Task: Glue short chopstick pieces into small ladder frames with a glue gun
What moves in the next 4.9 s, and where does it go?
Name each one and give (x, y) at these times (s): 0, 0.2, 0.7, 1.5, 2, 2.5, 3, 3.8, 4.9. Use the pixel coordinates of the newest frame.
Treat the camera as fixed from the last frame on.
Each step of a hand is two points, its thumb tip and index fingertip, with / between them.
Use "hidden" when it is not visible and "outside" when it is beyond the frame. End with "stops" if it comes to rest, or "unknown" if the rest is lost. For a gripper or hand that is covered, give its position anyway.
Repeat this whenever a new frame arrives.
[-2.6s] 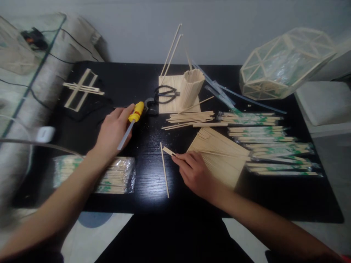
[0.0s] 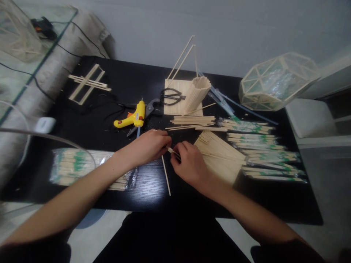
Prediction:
narrow chopstick ladder frame: (174, 153) (174, 153) (174, 153) (171, 152) (184, 147) (188, 151) (186, 154) stops
left hand: (165, 146)/(165, 150) (165, 146)/(165, 150) (165, 145)/(166, 151) (169, 134)/(169, 133) (172, 119)/(171, 125) (185, 139)/(181, 136) (189, 148)/(184, 145) (186, 140)/(178, 145) (174, 122)/(172, 132)
right hand: (174, 153)/(174, 153) (174, 152)/(174, 154) (174, 153)/(173, 154) (178, 156)/(174, 153) (185, 150)/(184, 148) (187, 150)/(187, 148) (185, 153)/(184, 150) (184, 154)/(184, 152) (182, 156)/(183, 154)

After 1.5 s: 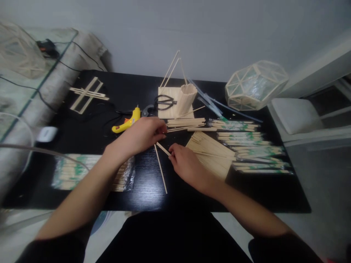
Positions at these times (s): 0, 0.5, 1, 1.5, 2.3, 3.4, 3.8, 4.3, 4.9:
narrow chopstick ladder frame: (167, 153) (178, 146) (183, 147) (181, 150) (181, 150) (179, 153) (181, 152) (180, 151) (209, 147)
left hand: (163, 135)/(163, 134) (164, 122)/(164, 127) (177, 139)/(174, 137) (181, 147)/(177, 145) (178, 140)/(171, 145) (166, 124)/(165, 133) (172, 132)/(169, 141) (175, 136)/(169, 144) (175, 136)/(173, 142)
right hand: (173, 156)/(169, 154) (178, 149)/(177, 147) (179, 148)/(180, 147) (177, 151)/(178, 150) (176, 153)/(178, 151) (175, 155)/(176, 153) (175, 155)/(177, 153) (175, 153)/(176, 152) (202, 149)/(200, 145)

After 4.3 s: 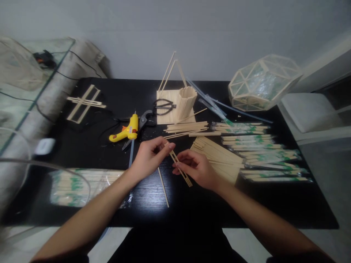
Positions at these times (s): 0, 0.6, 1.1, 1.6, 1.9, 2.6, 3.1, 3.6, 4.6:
narrow chopstick ladder frame: (179, 164) (212, 158) (217, 163) hidden hidden hidden hidden (217, 164) (217, 164)
long wooden chopstick: hidden hidden hidden hidden hidden (169, 139) (167, 148) (158, 165) (176, 174)
left hand: (175, 145)/(168, 153) (174, 145)/(172, 151) (175, 147)/(173, 152) (165, 137)/(167, 139) (129, 125)/(132, 123) (121, 131)/(125, 127) (125, 136)/(130, 125) (128, 137)/(130, 126) (130, 130)/(129, 130)
right hand: (175, 165)/(176, 161) (205, 158)/(203, 154) (213, 161)/(209, 160) (194, 144)/(192, 144) (172, 142)/(169, 143) (172, 139)/(169, 143) (167, 147)/(163, 149) (155, 181)/(152, 182) (173, 152)/(174, 154)

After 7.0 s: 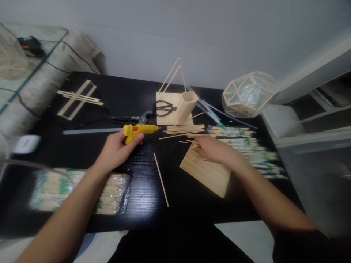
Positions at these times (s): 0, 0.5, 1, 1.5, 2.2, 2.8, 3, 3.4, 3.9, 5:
long wooden chopstick: (196, 143) (195, 143) (195, 143) (196, 144) (170, 152) (188, 144) (183, 144) (183, 153) (180, 174) (187, 161)
bunch of short chopstick pieces: (194, 146) (194, 146) (194, 147) (190, 148) (162, 155) stops
right hand: (197, 147)/(198, 150) (197, 148)/(196, 151) (198, 148)/(196, 150) (198, 147)/(196, 149) (164, 156)/(165, 156) (186, 150)/(184, 150) (177, 147)/(175, 146) (172, 151)/(173, 149) (163, 170)/(163, 168) (174, 153)/(172, 150)

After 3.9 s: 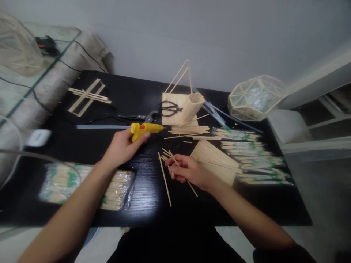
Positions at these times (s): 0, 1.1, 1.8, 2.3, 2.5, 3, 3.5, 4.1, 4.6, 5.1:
yellow hot glue gun: (144, 129) (144, 129) (144, 129) (144, 130) (143, 130) (144, 131) (146, 136) (149, 142) (152, 143) (152, 144)
long wooden chopstick: (184, 174) (191, 161) (196, 159) stops
short chopstick piece: hidden (182, 158) (184, 150) (183, 145) (183, 145) (182, 145) (181, 147) (179, 150) stops
left hand: (149, 135)/(144, 141) (148, 135)/(144, 140) (149, 134)/(144, 140) (149, 135)/(144, 141) (149, 136)/(144, 143) (150, 138)/(146, 143) (151, 143)/(147, 148) (154, 150)/(152, 152) (157, 152)/(151, 155) (156, 152)/(151, 156)
right hand: (167, 169)/(167, 167) (179, 153)/(177, 150) (183, 150)/(181, 146) (182, 152)/(180, 142) (182, 151)/(181, 141) (181, 151)/(180, 140) (180, 154)/(179, 142) (178, 157)/(178, 145) (178, 160)/(176, 146) (177, 161)/(176, 147)

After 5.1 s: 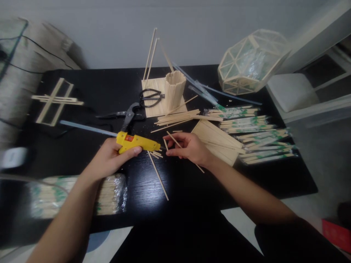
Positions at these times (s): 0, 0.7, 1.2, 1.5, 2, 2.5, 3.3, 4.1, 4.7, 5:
yellow hot glue gun: (135, 142) (136, 143) (135, 141) (134, 140) (133, 139) (133, 138) (122, 120) (125, 119) (120, 125) (120, 125)
short chopstick piece: (166, 145) (166, 145) (166, 146) (165, 146) (166, 146) (166, 146) (170, 144) (174, 146) (175, 147) (173, 150)
left hand: (141, 150)/(138, 155) (141, 151)/(135, 157) (140, 149)/(134, 156) (140, 148)/(132, 156) (138, 146)/(128, 156) (139, 146)/(129, 155) (116, 130)/(117, 120) (131, 127)/(131, 126) (172, 151)/(173, 149) (172, 153)/(172, 152)
right hand: (165, 155)/(163, 140) (165, 155)/(163, 140) (165, 156)/(162, 140) (166, 156)/(162, 141) (166, 157)/(162, 141) (166, 156)/(162, 141) (171, 155)/(166, 139) (179, 157)/(169, 138) (175, 161)/(166, 141) (174, 164)/(164, 142)

